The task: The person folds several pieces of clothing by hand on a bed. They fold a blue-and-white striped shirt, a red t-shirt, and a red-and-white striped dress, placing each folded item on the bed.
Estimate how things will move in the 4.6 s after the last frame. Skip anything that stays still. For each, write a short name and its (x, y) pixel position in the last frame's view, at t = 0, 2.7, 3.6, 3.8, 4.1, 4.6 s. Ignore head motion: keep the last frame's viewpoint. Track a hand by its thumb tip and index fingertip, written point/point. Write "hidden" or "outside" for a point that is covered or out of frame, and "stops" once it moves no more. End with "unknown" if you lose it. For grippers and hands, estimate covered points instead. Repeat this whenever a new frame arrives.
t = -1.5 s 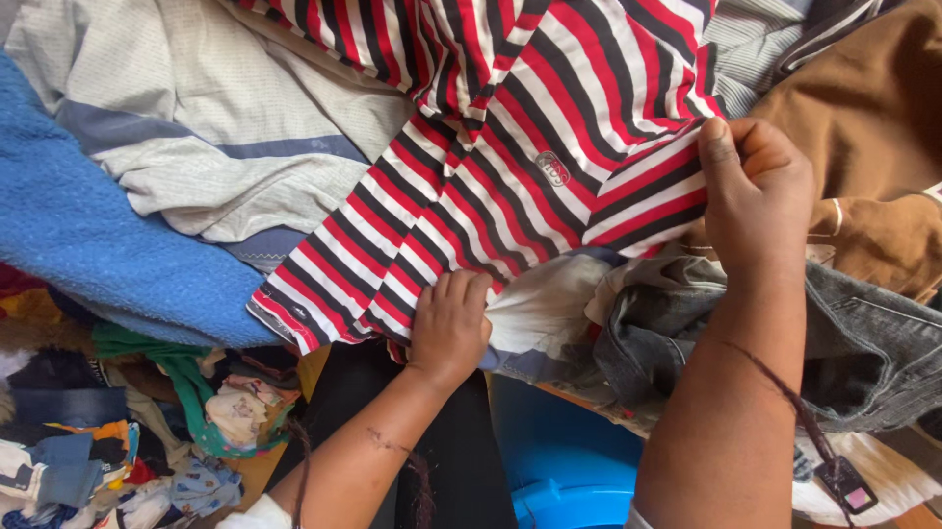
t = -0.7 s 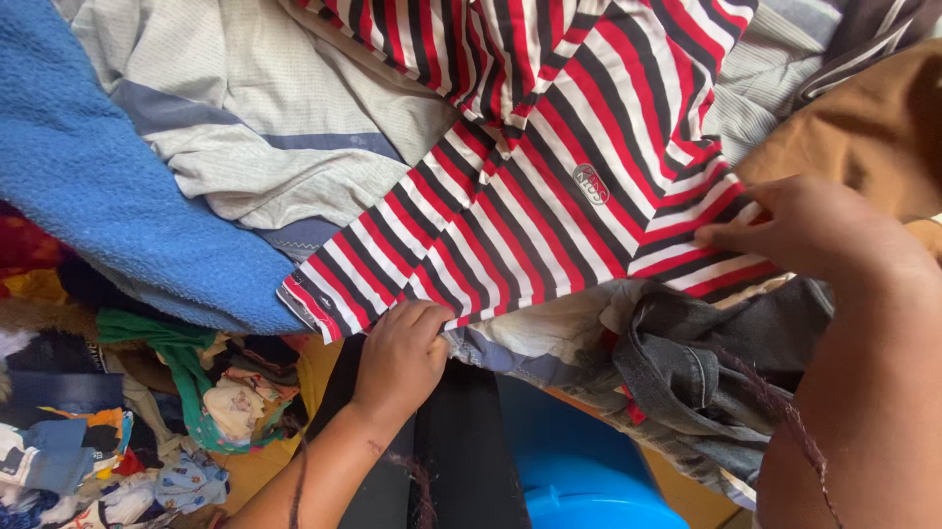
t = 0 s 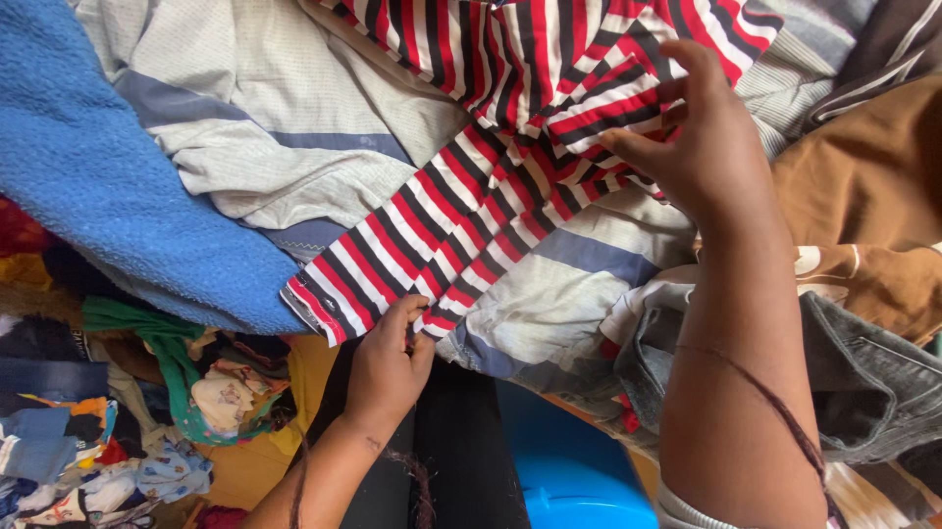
red, white and black striped dress: (523, 154) (579, 167) (578, 175) (558, 160) (585, 118) (576, 167)
left hand: (425, 332)/(421, 299) (553, 303)/(556, 271) (360, 304)/(364, 291) (333, 291)/(335, 280) (421, 188)/(400, 158) (528, 332)/(530, 287)

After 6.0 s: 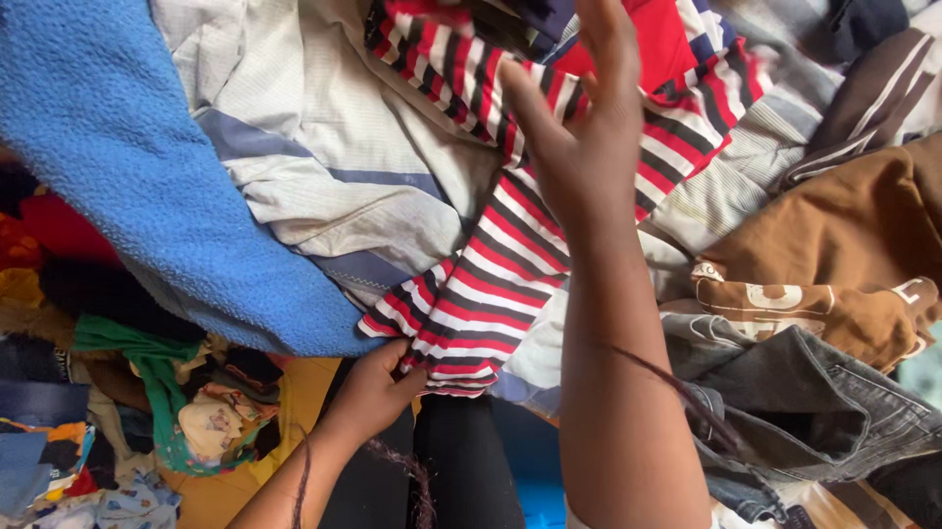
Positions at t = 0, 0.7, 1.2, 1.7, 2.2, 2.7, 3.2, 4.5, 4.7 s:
red, white and black striped dress: (523, 206) (593, 200) (575, 196) (485, 413) outside outside hidden hidden hidden
left hand: (427, 373)/(426, 361) (542, 209)/(512, 172) (533, 269)/(537, 241) (410, 416)/(480, 396) outside unknown
right hand: (529, 72)/(601, 6) (677, 195)/(682, 200) (598, 218)/(592, 220) (547, 527)/(541, 498) outside outside unknown

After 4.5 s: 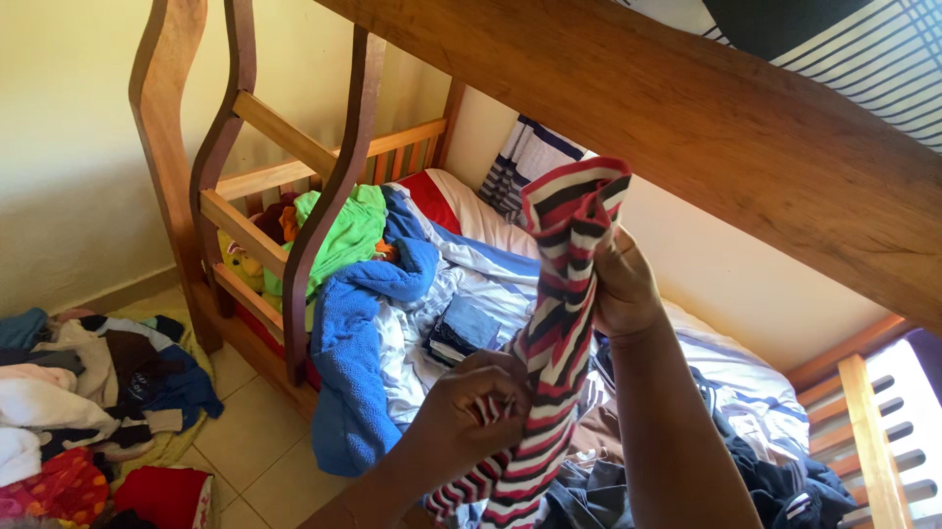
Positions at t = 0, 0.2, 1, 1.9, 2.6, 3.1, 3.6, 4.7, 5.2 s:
red, white and black striped dress: (552, 345) (539, 344) (524, 344) (532, 343) (497, 384) (506, 364) (514, 335) (508, 338) (502, 354)
left hand: (525, 427)/(521, 405) (531, 441)/(523, 404) (555, 505)/(554, 431) (499, 383)/(474, 326) (474, 363)/(481, 323) (480, 357)/(483, 317) (466, 381)/(478, 365) (444, 368)/(466, 349) (483, 431)/(492, 402)
right hand: (607, 241)/(570, 216) (587, 250)/(560, 217) (570, 232)/(534, 227) (613, 230)/(566, 230) (577, 271)/(540, 259) (559, 249)/(533, 259) (560, 235)/(538, 245) (538, 248)/(522, 253) (536, 244)/(522, 254)

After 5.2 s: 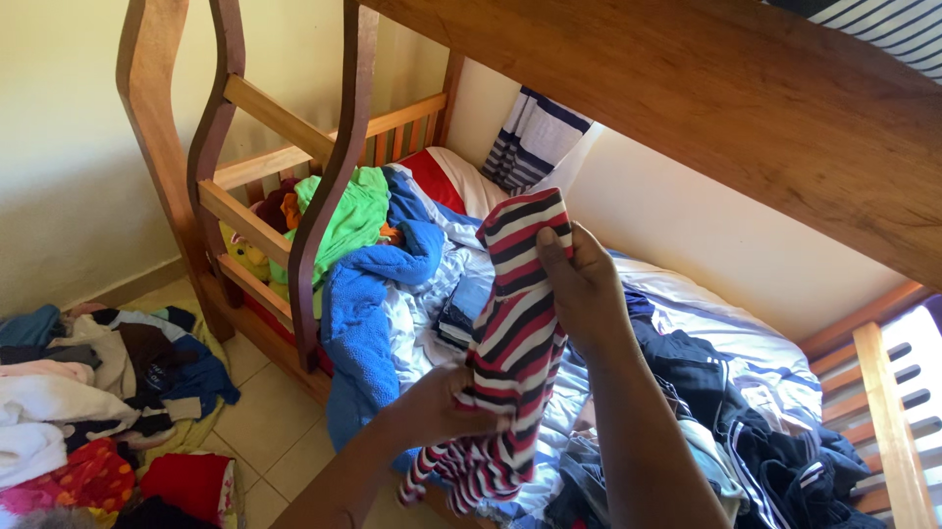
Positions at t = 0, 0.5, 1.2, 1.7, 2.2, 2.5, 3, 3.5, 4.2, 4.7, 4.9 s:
red, white and black striped dress: (512, 345) (519, 361) (474, 361) (506, 333) (416, 427) (419, 426) (407, 410) (401, 415) (386, 407) stops
left hand: (495, 423)/(503, 393) (445, 462)/(464, 436) (346, 404)/(332, 386) (426, 277)/(429, 280) (342, 407)/(352, 407) (334, 424)/(344, 424) (345, 424)/(351, 423) (334, 433)/(326, 428) (334, 419)/(324, 411) (302, 410)/(297, 406) (292, 416)/(291, 412)
right hand: (545, 232)/(530, 243) (604, 231)/(582, 241) (585, 278)/(580, 279) (613, 353)/(630, 343) outside/(484, 510) (447, 525)/(450, 497) (341, 436)/(358, 417) (341, 440)/(347, 425) (345, 420)/(345, 410) (343, 410)/(351, 401) (306, 415)/(309, 398)

